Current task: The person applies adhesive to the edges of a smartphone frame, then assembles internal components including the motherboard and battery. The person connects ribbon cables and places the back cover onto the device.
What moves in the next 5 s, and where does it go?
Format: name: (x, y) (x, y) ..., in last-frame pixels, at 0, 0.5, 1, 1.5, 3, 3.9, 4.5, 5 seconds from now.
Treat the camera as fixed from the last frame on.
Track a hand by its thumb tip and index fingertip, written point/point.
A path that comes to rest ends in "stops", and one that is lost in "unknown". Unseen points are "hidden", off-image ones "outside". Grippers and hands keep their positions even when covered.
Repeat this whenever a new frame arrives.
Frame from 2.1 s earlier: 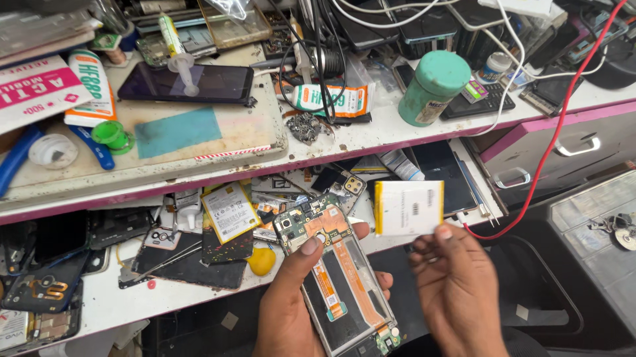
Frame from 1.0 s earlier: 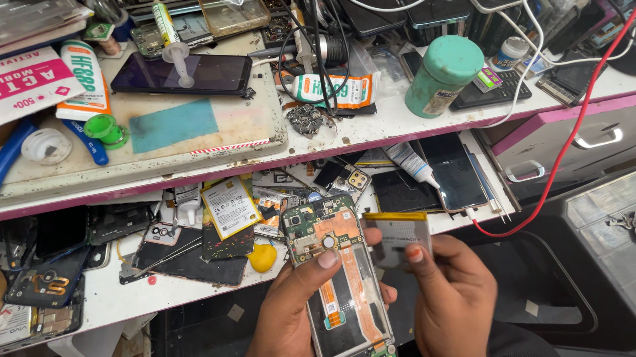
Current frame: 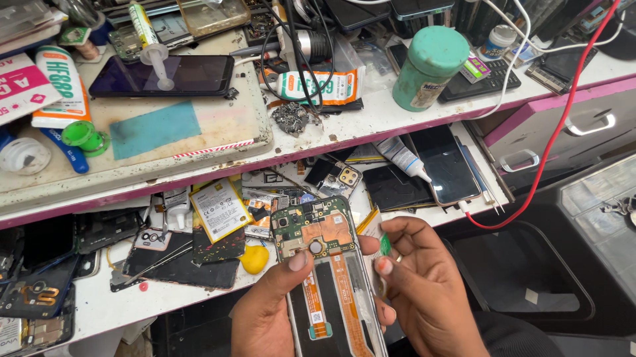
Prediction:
opened smartphone frame with orange ribbon cables: (330, 282) (319, 275) (341, 282) (352, 285) (371, 284) (359, 282) (348, 281) (340, 275)
white phone battery with yellow edges and green tab: (376, 248) (403, 240) (393, 231) (377, 223) (386, 220) (376, 216) (368, 218) (356, 208)
left hand: (294, 252)/(365, 244) (300, 246)/(337, 225) (308, 242)/(360, 231) (303, 227)/(376, 232) (339, 247)/(381, 233) (322, 244)/(377, 234) (315, 240)/(361, 232) (302, 240)/(344, 229)
right hand: (384, 258)/(384, 225) (419, 234)/(421, 208) (414, 237)/(420, 212) (400, 254)/(411, 236) (371, 269)/(381, 260) (356, 289)/(359, 264) (359, 293)/(383, 238) (373, 270)/(382, 245)

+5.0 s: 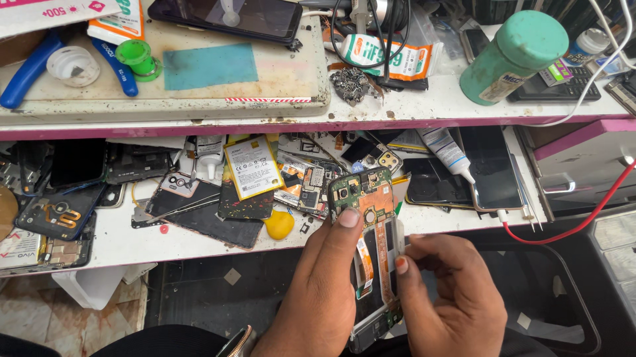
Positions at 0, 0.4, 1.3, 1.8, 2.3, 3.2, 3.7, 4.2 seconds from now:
opened smartphone frame with orange ribbon cables: (370, 258) (386, 265) (384, 270) (379, 258) (382, 250) (381, 268) (389, 263) (390, 262)
white phone battery with yellow edges and green tab: (399, 193) (419, 203) (426, 237) (407, 197) (406, 198) (421, 221) (419, 216) (418, 212)
clear plastic film: (396, 238) (404, 247) (399, 270) (391, 253) hidden hidden hidden hidden
left hand: (340, 214)/(379, 213) (367, 230)/(395, 217) (363, 218)/(395, 239) (361, 217)/(389, 215) (371, 221)/(397, 216) (359, 213)/(394, 231) (378, 223)/(400, 224) (381, 220)/(403, 222)
right hand: (401, 261)/(417, 237) (403, 255)/(416, 238) (407, 279)/(420, 280) (397, 271)/(423, 238) (395, 264)/(402, 259) (406, 268)/(418, 265) (399, 263)/(403, 248) (401, 264)/(406, 253)

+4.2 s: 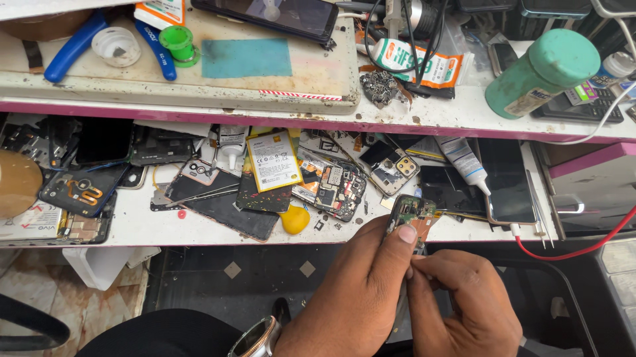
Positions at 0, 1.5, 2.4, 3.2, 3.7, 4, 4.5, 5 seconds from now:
opened smartphone frame with orange ribbon cables: (405, 266) (400, 269) (402, 262) (403, 279) (394, 278) (403, 254) (389, 290) (385, 292)
white phone battery with yellow edges and green tab: (436, 218) (438, 216) (437, 214) (448, 240) (436, 239) hidden hidden hidden
left hand: (401, 223)/(419, 228) (391, 219)/(413, 223) (397, 225)/(420, 231) (410, 233)/(431, 256) (400, 234)/(407, 258) (404, 239)/(405, 257) (403, 240)/(417, 283) (394, 234)/(417, 273)
right hand: (413, 268)/(421, 258) (407, 269)/(415, 270) (399, 275)/(422, 252) (411, 277)/(417, 267) (403, 275)/(413, 262) (402, 276)/(409, 262) (402, 291)/(409, 280) (398, 294)/(407, 286)

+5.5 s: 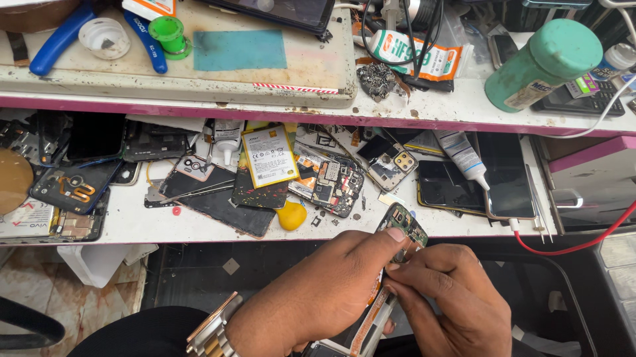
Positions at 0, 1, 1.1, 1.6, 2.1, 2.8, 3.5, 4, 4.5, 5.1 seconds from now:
opened smartphone frame with orange ribbon cables: (382, 286) (374, 293) (361, 279) (410, 232) (421, 244) (414, 239) (428, 251) (408, 240) (375, 261) (386, 226)
white phone battery with yellow edges and green tab: hidden hidden hidden hidden (424, 213) (429, 217) (434, 220) (442, 198) (421, 199) (413, 190)
clear plastic film: hidden hidden hidden hidden hidden hidden hidden hidden (391, 270) (396, 248)
left hand: (392, 230)/(408, 276) (389, 231)/(409, 269) (381, 220)/(411, 252) (403, 231)/(414, 220) (425, 255)/(430, 233) (409, 231)/(423, 230) (431, 265)/(426, 246) (405, 227)/(423, 222) (361, 196)/(395, 222) (387, 214)/(408, 202)
right hand: (391, 284)/(398, 268) (397, 290)/(401, 287) (399, 294)/(406, 291) (435, 258)/(404, 266) (414, 267)/(399, 272) (404, 270)/(399, 277) (418, 265)/(404, 271) (403, 267)/(404, 283) (397, 290)/(400, 298) (431, 265)/(411, 275)

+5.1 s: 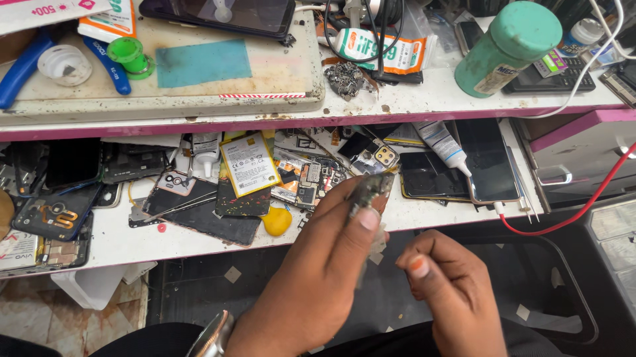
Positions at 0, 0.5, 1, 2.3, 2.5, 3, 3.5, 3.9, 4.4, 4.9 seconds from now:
opened smartphone frame with orange ribbon cables: (366, 223) (401, 233) (378, 229) (316, 214) (334, 231) (349, 243) (359, 242) (363, 240) (373, 244) (395, 254)
white phone battery with yellow edges and green tab: (390, 184) (404, 200) (406, 170) (348, 144) (373, 159) (383, 171) (391, 171) (382, 163) (395, 160) (422, 179)
clear plastic film: (378, 244) (385, 247) (391, 249) (415, 286) hidden hidden hidden hidden hidden hidden
left hand: (364, 212)/(387, 197) (402, 247)/(413, 214) (373, 209)/(401, 196) (261, 161)/(332, 154) (284, 169)/(358, 173) (304, 174)/(378, 184) (325, 180)/(389, 193) (321, 180)/(378, 192) (342, 191)/(394, 195) (374, 216)/(415, 200)
right hand: (419, 256)/(402, 268) (396, 257)/(370, 285) (399, 262)/(381, 296) (435, 284)/(425, 280) (395, 288)/(384, 268) (390, 296)/(384, 269) (449, 245)/(455, 239) (373, 286)/(372, 277) (378, 276)/(375, 269) (399, 270)/(399, 260)

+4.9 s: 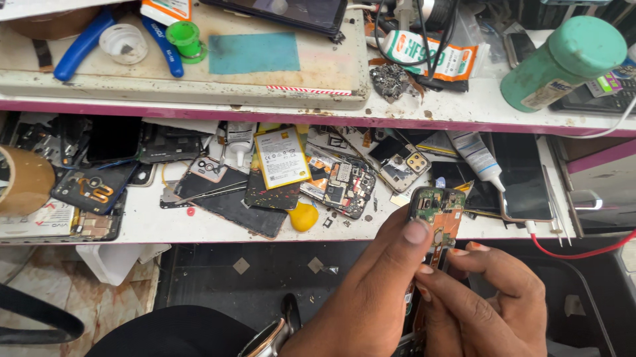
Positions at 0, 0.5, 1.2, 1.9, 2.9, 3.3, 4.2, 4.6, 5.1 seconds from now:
opened smartphone frame with orange ribbon cables: (429, 263) (431, 268) (436, 273) (424, 267) (436, 262) (431, 263) (383, 209) (392, 213) (404, 221)
white phone battery with yellow edges and green tab: (465, 189) (470, 189) (476, 188) (504, 224) (490, 249) (487, 249) (415, 267) (402, 262) (405, 260)
left hand: (414, 222)/(451, 211) (425, 299)/(463, 245) (427, 281)/(464, 227) (421, 270)/(431, 193) (429, 246)/(440, 198) (426, 243)/(439, 208) (375, 206)/(380, 177) (381, 210)/(387, 180) (388, 231)/(395, 185)
right hand: (425, 280)/(428, 270) (434, 291)/(436, 259) (508, 290)/(494, 249) (494, 262)/(480, 235) (436, 273)/(433, 250) (430, 274)/(428, 253) (438, 281)/(460, 234) (418, 276)/(434, 243) (422, 272)/(436, 245)

